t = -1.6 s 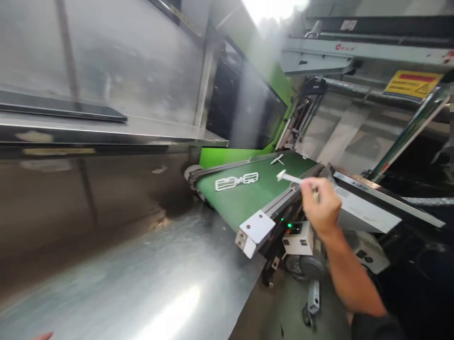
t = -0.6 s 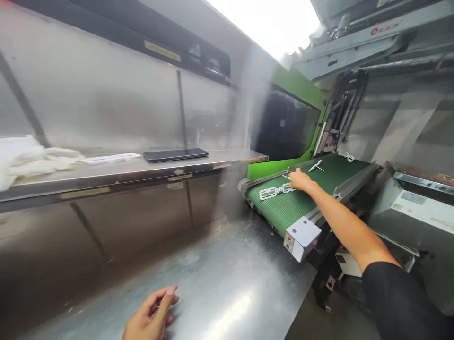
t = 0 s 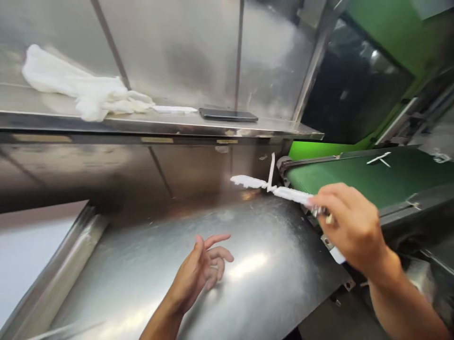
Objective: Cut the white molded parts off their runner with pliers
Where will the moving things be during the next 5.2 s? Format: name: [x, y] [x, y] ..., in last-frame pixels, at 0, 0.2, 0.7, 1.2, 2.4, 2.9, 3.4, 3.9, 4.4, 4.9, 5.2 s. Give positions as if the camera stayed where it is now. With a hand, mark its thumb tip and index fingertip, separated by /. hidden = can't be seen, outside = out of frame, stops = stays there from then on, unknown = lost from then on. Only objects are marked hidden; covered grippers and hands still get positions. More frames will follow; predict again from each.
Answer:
white molded plastic frame: [247, 181] [199, 246] [184, 251] [183, 252] [182, 254] [193, 251] [197, 250] [193, 251] [199, 253] [202, 254] [208, 246]
white molded plastic frame: [294, 195] [254, 231] [242, 228] [243, 229] [241, 230] [241, 230] [240, 230] [239, 228] [245, 229] [245, 231] [243, 218]
white S-shaped plastic runner: [270, 185] [226, 237] [217, 238] [217, 242] [217, 242] [224, 238] [225, 237] [222, 238] [227, 240] [228, 240] [229, 229]
cutting pliers with cream handles: [323, 213] [274, 255] [268, 223] [267, 222] [264, 222] [262, 221] [262, 221] [260, 221] [266, 216] [266, 217] [270, 216]
left hand: [204, 233]/[227, 236] [173, 231]/[212, 229] [168, 231]/[193, 235] [162, 233]/[196, 233] [136, 241]/[197, 236] [140, 240]/[204, 234] [140, 241]/[206, 233] [149, 235]/[206, 232] [182, 232]/[198, 227] [185, 229]/[205, 233] [206, 233]/[208, 238]
right hand: [319, 199]/[313, 201] [276, 237]/[262, 238] [260, 226]/[253, 216] [257, 229]/[254, 218] [254, 229]/[251, 217] [250, 228]/[250, 218] [249, 230]/[249, 219] [249, 227]/[252, 224] [257, 218]/[256, 219] [253, 223]/[256, 217] [270, 206]/[264, 214]

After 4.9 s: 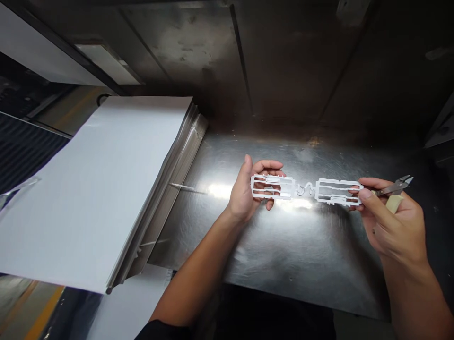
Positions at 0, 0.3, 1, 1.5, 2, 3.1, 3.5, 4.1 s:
white molded plastic frame: [272, 187] [280, 182] [285, 188] [290, 195] [293, 197] [276, 227] [266, 225] [274, 228]
white molded plastic frame: [338, 193] [341, 172] [357, 172] [362, 182] [366, 186] [320, 197] [305, 179] [300, 194]
white S-shaped plastic runner: [305, 189] [309, 176] [319, 180] [325, 188] [328, 191] [297, 213] [284, 205] [329, 206]
cutting pliers with cream handles: [393, 190] [387, 188] [324, 204] [321, 205] [322, 206] [291, 223] [294, 222] [361, 203]
left hand: [263, 155]/[282, 169] [286, 171]/[283, 176] [295, 186]/[288, 180] [303, 192]/[297, 188] [305, 193]/[298, 190] [303, 198]/[301, 192] [301, 190]/[289, 198] [302, 191]/[293, 191]
right hand: [359, 189]/[361, 180] [403, 173]/[374, 179] [320, 207]/[313, 212] [318, 208]/[312, 215] [320, 207]/[316, 217] [289, 230]/[296, 231] [290, 232]/[300, 231] [337, 202]/[336, 210]

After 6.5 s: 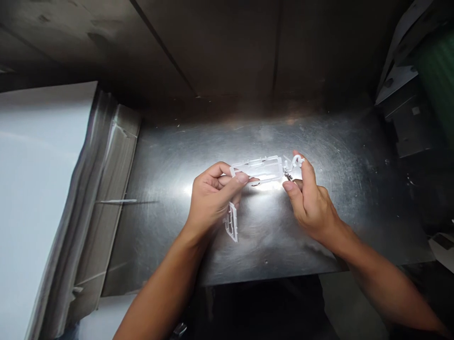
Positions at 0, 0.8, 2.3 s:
white molded plastic frame: [231, 220] [230, 220] [198, 217]
white molded plastic frame: [258, 171] [255, 168] [198, 166]
white S-shaped plastic runner: [294, 163] [294, 164] [267, 184]
cutting pliers with cream handles: [291, 179] [287, 181] [272, 195]
left hand: [251, 172]/[232, 182] [248, 168]/[236, 175] [218, 162]/[216, 157]
right hand: [287, 180]/[292, 154] [287, 182]/[283, 156] [272, 201]/[271, 177]

